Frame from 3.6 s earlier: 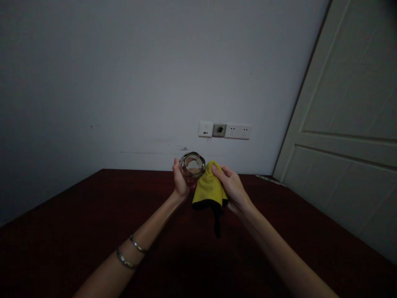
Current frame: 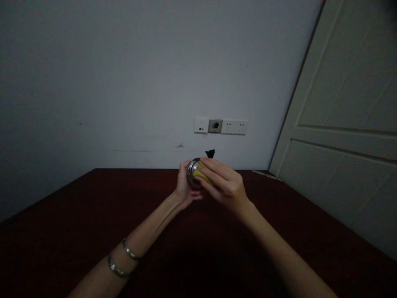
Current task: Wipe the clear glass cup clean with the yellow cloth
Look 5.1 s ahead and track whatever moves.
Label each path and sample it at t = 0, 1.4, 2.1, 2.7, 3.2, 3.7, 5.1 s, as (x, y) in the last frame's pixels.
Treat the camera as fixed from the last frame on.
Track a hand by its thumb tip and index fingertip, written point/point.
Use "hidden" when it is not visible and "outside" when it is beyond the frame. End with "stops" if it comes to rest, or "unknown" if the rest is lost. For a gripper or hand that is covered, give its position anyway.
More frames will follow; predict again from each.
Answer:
clear glass cup: (194, 173) (190, 166) (190, 165) (197, 164) (209, 179) (210, 177) (207, 172)
yellow cloth with black trim: (200, 173) (197, 177) (203, 179) (213, 178) (225, 175) (225, 178) (221, 179)
left hand: (191, 160)/(202, 174) (183, 155)/(200, 163) (181, 154)/(200, 164) (186, 154)/(205, 164) (216, 197)/(217, 165) (215, 194)/(207, 155) (212, 185)/(197, 156)
right hand: (198, 183)/(192, 171) (198, 186)/(193, 175) (204, 180)/(198, 168) (220, 154)/(217, 156) (223, 155)/(217, 161) (218, 160)/(211, 162) (214, 164)/(210, 159)

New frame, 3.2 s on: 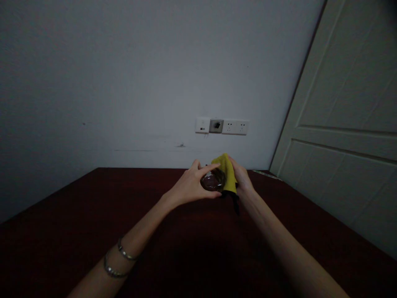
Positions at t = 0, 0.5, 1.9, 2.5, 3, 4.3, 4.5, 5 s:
left hand: (220, 196)/(220, 164) (219, 193)/(210, 154) (215, 184)/(200, 155) (212, 181)/(209, 164) (216, 183)/(213, 170) (220, 183)/(206, 161) (218, 182)/(214, 166) (219, 179)/(207, 165)
right hand: (226, 154)/(220, 160) (220, 159)/(213, 162) (217, 163)/(213, 158) (217, 163)/(213, 159) (217, 166)/(212, 162) (219, 163)/(213, 160) stops

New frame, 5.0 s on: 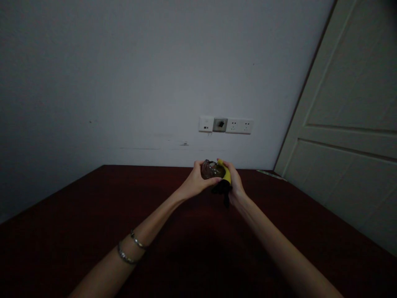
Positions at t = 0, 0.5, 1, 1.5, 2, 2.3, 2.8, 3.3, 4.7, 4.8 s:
left hand: (220, 179)/(209, 164) (219, 179)/(218, 169) (220, 181)/(215, 168) (219, 181)/(208, 164) (219, 185)/(216, 168) (220, 185)/(209, 165) (218, 185)/(216, 165) (219, 183)/(209, 163) (221, 184)/(207, 156) (220, 182)/(205, 157)

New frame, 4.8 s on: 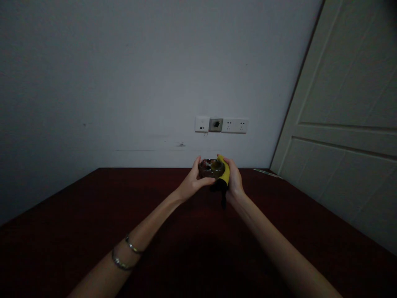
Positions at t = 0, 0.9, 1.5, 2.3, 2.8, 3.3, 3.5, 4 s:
left hand: (216, 180)/(201, 156) (211, 182)/(203, 154) (215, 181)/(205, 156) (215, 184)/(210, 159) (218, 181)/(203, 161) (213, 185)/(205, 164) stops

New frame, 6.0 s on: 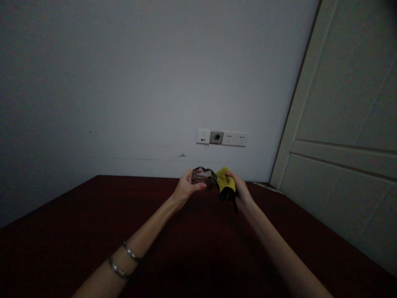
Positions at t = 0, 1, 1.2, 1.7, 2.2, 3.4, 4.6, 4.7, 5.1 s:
clear glass cup: (203, 177) (201, 178) (209, 183) (196, 180) (194, 175) (194, 199) (214, 210) (227, 210) (263, 223)
yellow cloth with black trim: (226, 183) (220, 185) (220, 170) (208, 182) (224, 195) (192, 249) stops
left hand: (207, 185)/(202, 172) (205, 184)/(204, 172) (212, 194)/(211, 177) (208, 188)/(206, 175) (194, 179)/(193, 168) (195, 207)/(194, 189) (212, 226)/(217, 202) (228, 228)/(229, 203) (274, 242)/(266, 218)
right hand: (226, 173)/(224, 174) (221, 172)/(215, 170) (223, 173)/(217, 168) (218, 187)/(204, 178) (233, 201)/(220, 190) (198, 215)/(197, 194) (221, 224)/(218, 199) (235, 224)/(230, 199) (277, 237)/(267, 211)

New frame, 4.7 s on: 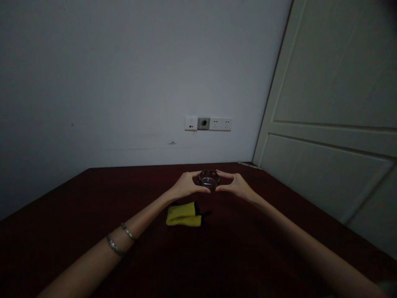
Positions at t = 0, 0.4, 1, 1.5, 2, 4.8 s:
clear glass cup: (209, 180) (238, 188) (238, 196) (237, 199) (237, 200) (239, 203)
left hand: (209, 192)/(211, 175) (244, 199)/(241, 185) (246, 206)/(238, 195) (244, 208)/(236, 197) (244, 210)/(235, 199) unknown
right hand: (215, 189)/(212, 173) (248, 196)/(242, 180) (248, 205)/(240, 190) (246, 208)/(238, 192) (246, 208)/(238, 194) (197, 193)/(197, 188)

